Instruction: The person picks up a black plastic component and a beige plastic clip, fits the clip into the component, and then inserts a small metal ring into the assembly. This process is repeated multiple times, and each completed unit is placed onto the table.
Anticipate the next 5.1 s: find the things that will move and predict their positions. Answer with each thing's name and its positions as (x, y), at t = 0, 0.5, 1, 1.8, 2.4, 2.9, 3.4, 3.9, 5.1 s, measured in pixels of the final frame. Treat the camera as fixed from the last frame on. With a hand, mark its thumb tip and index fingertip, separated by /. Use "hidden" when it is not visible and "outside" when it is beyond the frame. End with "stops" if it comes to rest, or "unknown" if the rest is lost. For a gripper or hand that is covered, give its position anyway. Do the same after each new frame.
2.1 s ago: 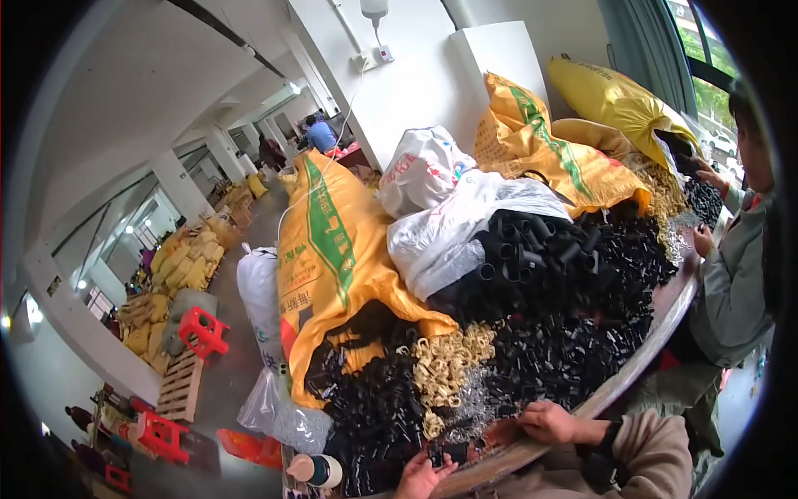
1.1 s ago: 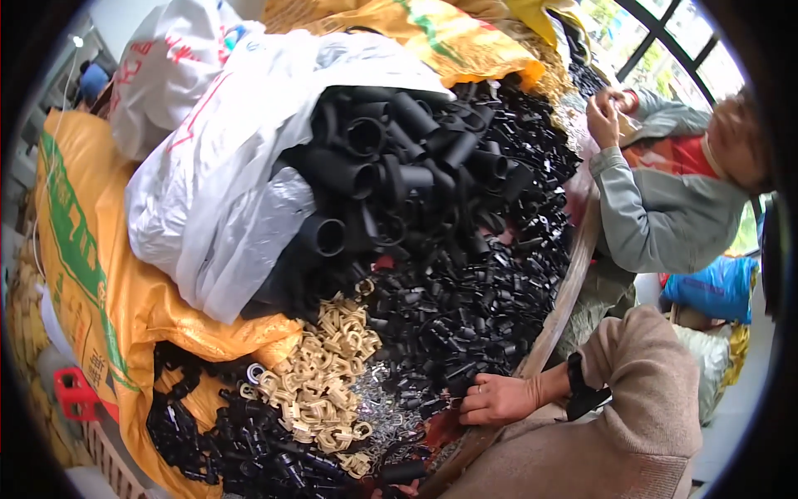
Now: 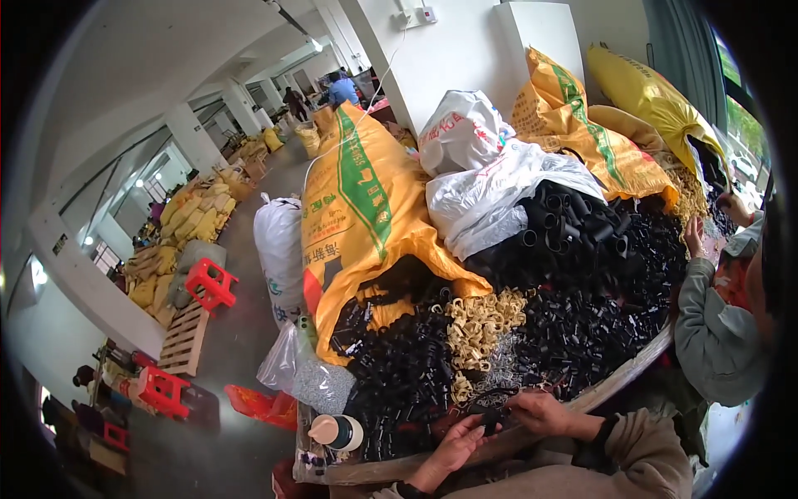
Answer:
black plastic valve component: (490, 422) (491, 426) (497, 434) (482, 443) outside outside (408, 497) (483, 432) (491, 431)
small metal wire clip: hidden hidden hidden (507, 420) (532, 415) (523, 416) (515, 417) (502, 425) hidden
left hand: (481, 430)/(489, 416) (480, 433)/(490, 421) (484, 441)/(494, 429) (469, 447)/(485, 438) outside outside outside/(414, 492) (471, 439)/(485, 429) (482, 437)/(491, 429)
right hand: (516, 414)/(512, 409) (505, 432)/(502, 422) (507, 432)/(501, 428) (516, 427)/(519, 430) (535, 411)/(540, 415) unknown

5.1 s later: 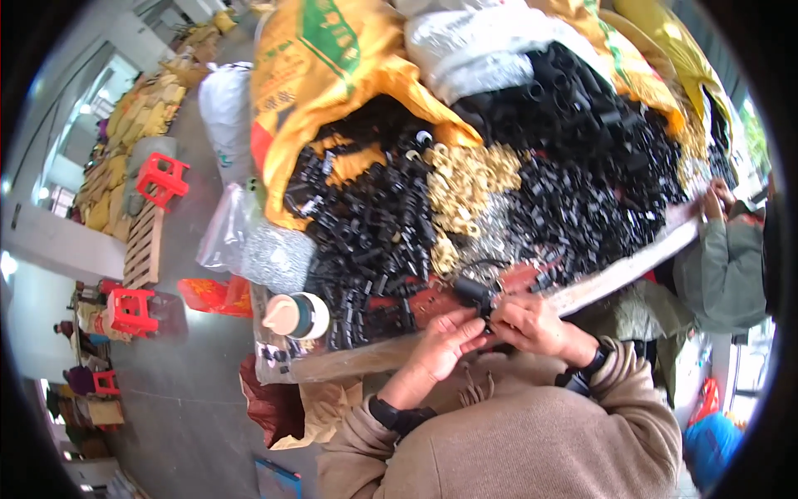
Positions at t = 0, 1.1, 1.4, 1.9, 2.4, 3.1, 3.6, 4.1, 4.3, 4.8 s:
black plastic valve component: (486, 314) (467, 284) (477, 286) (472, 296) (483, 299) (489, 303) (469, 307) (467, 284) (481, 270) (494, 275)
beige plastic clip: hidden hidden hidden (484, 304) (489, 307) (489, 308) (469, 313) (468, 292) (484, 280) (495, 285)
small black plastic cap: hidden hidden hidden hidden hidden hidden hidden (517, 241) (514, 249) (500, 279)
left hand: (475, 321)/(484, 311) (458, 300)/(464, 289) (468, 303)/(474, 290) (464, 308)/(468, 295) (475, 311)/(483, 299) (482, 312)/(488, 305) (461, 312)/(470, 308) (462, 294)/(469, 286) (478, 282)/(485, 274) (490, 284)/(496, 272)
right hand: (496, 328)/(501, 320) (485, 282)/(488, 283) (493, 288)/(492, 289) (494, 298)/(492, 296) (495, 301)/(498, 306) (498, 300)/(498, 304) (513, 245)/(519, 236) (518, 247)/(517, 238) (521, 256)/(510, 240) (506, 289)/(503, 273)

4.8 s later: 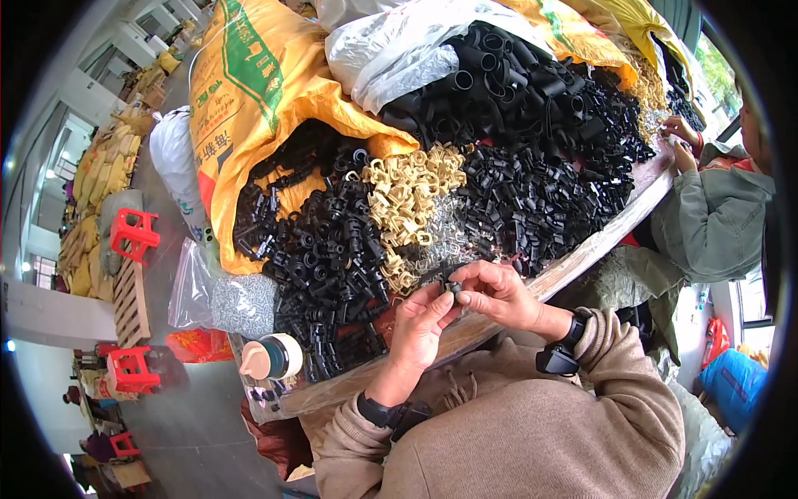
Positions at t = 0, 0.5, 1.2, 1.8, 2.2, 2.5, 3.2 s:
black plastic valve component: (448, 286) (415, 307) (425, 312) (420, 315) (427, 317) (432, 318) (445, 321)
black tube housing with handle: (434, 298) (436, 301) (493, 253) (476, 270) (455, 317) (461, 320) (465, 324)
beige plastic clip: (451, 296) (416, 311) (429, 315) (424, 318) (430, 319) (434, 319) (447, 321)
left hand: (445, 295)/(451, 280) (408, 309)/(421, 305) (420, 311)/(427, 300) (429, 318)/(432, 308) (441, 323)/(444, 311) (447, 324)/(451, 313) (464, 337)/(453, 297)
right hand: (462, 299)/(456, 282) (454, 312)/(450, 285) (497, 241)/(478, 244) (468, 274)/(476, 264) (451, 303)/(447, 298) (453, 300)/(446, 302) (491, 356)/(432, 309)

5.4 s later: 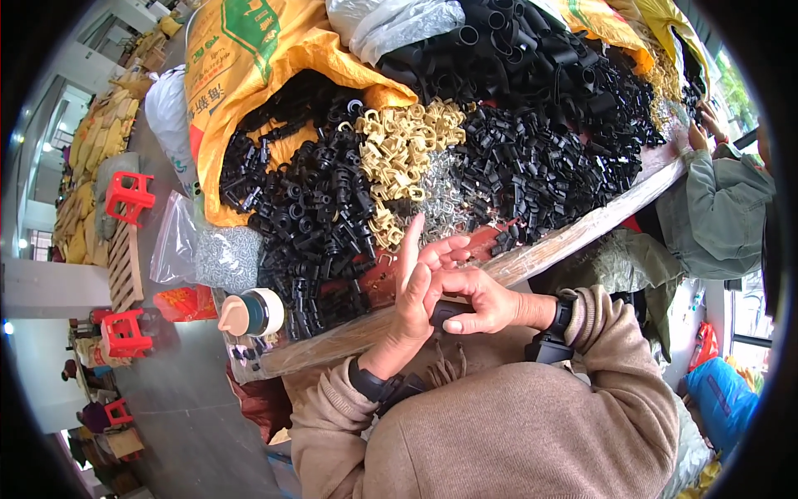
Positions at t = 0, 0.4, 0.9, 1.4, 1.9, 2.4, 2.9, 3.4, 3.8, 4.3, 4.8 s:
black tube housing with handle: (450, 313) (588, 268) hidden hidden hidden hidden hidden hidden hidden hidden hidden
black plastic valve component: hidden hidden hidden (354, 264) (332, 268) (386, 274) (406, 274) (422, 276) (412, 272) (434, 264) (433, 259)
left hand: (416, 267)/(420, 217) (389, 263)/(371, 236) (365, 278)/(364, 270) (352, 272)/(348, 255) (319, 267)/(334, 251) (372, 270)/(385, 256) (425, 278)/(424, 269) (433, 276)/(429, 271) (427, 274)/(424, 271) (444, 260)/(440, 246) (438, 262)/(434, 245)
right hand: (446, 329)/(436, 314) (577, 288)/(570, 277) (489, 252)/(485, 244) (458, 245)/(459, 237) (428, 232)/(428, 223) (455, 237)/(457, 228) (465, 238)/(468, 246) (465, 259)/(465, 258) (469, 229)/(474, 226) (463, 264)/(464, 262) (454, 222)/(455, 218)

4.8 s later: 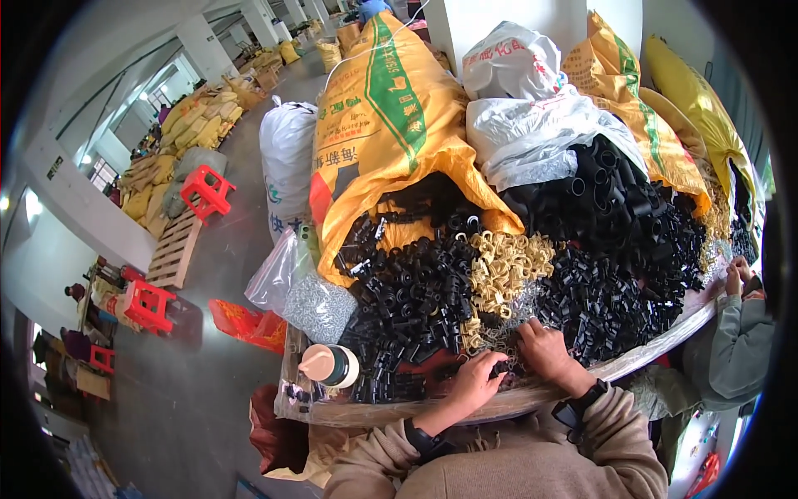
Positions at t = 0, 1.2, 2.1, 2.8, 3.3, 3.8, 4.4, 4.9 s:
black plastic valve component: (500, 368) (491, 365) (504, 365) (502, 378) (478, 368) (483, 361) (487, 361) (491, 362)
small metal wire clip: hidden hidden hidden hidden hidden (505, 358) (500, 373) (502, 365)
left hand: (503, 371)/(505, 357) (507, 361)/(503, 359) (493, 362)/(509, 360) (500, 389)/(511, 383) (469, 374)/(479, 368) (473, 366)/(482, 359) (475, 367)/(487, 361) (480, 368)/(490, 361)
right hand: (524, 341)/(525, 338) (513, 356)/(509, 360) (513, 376)/(513, 372) (506, 394)/(511, 390) (509, 352)/(510, 346) (511, 356)/(509, 361) (504, 373)/(501, 378) (505, 364)/(503, 372)

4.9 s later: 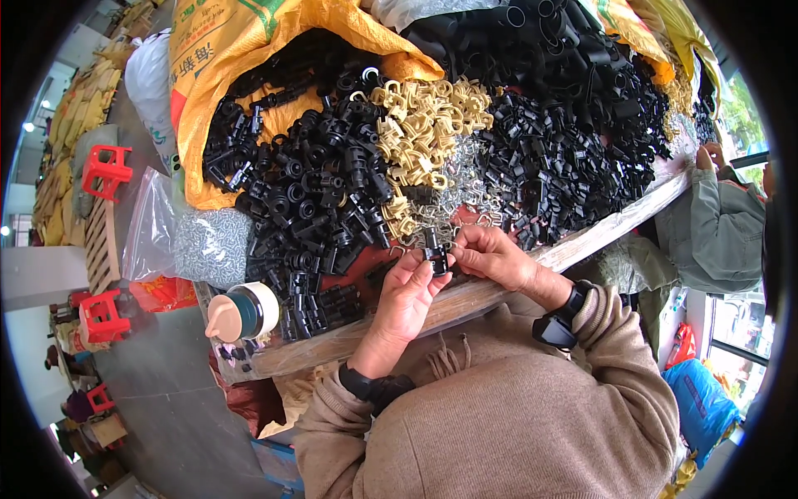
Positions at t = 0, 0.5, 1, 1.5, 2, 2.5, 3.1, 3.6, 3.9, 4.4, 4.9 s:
black plastic valve component: (435, 252) (436, 254) (438, 259) (445, 254) (449, 257) (450, 260) (439, 264) (423, 269) (406, 256) (406, 253) (426, 282)
beige plastic clip: hidden hidden hidden hidden hidden hidden hidden hidden hidden (429, 256) (438, 271)
left hand: (423, 263)/(434, 251) (426, 267)/(434, 252) (427, 272)/(435, 259) (432, 267)/(442, 254) (442, 273)/(449, 261) (441, 276)/(449, 264) (431, 279)/(442, 266) (415, 277)/(423, 261) (395, 266)/(404, 247) (397, 264)/(408, 244) (401, 275)/(415, 263)
right hand: (454, 251)/(454, 261) (455, 253)/(456, 261) (458, 259)/(458, 263) (465, 256)/(469, 257) (464, 271)/(466, 267) (464, 277)/(467, 274) (478, 261)/(479, 248) (447, 197)/(449, 187) (439, 247)/(440, 234) (439, 269)/(435, 256) (446, 281)/(442, 266)

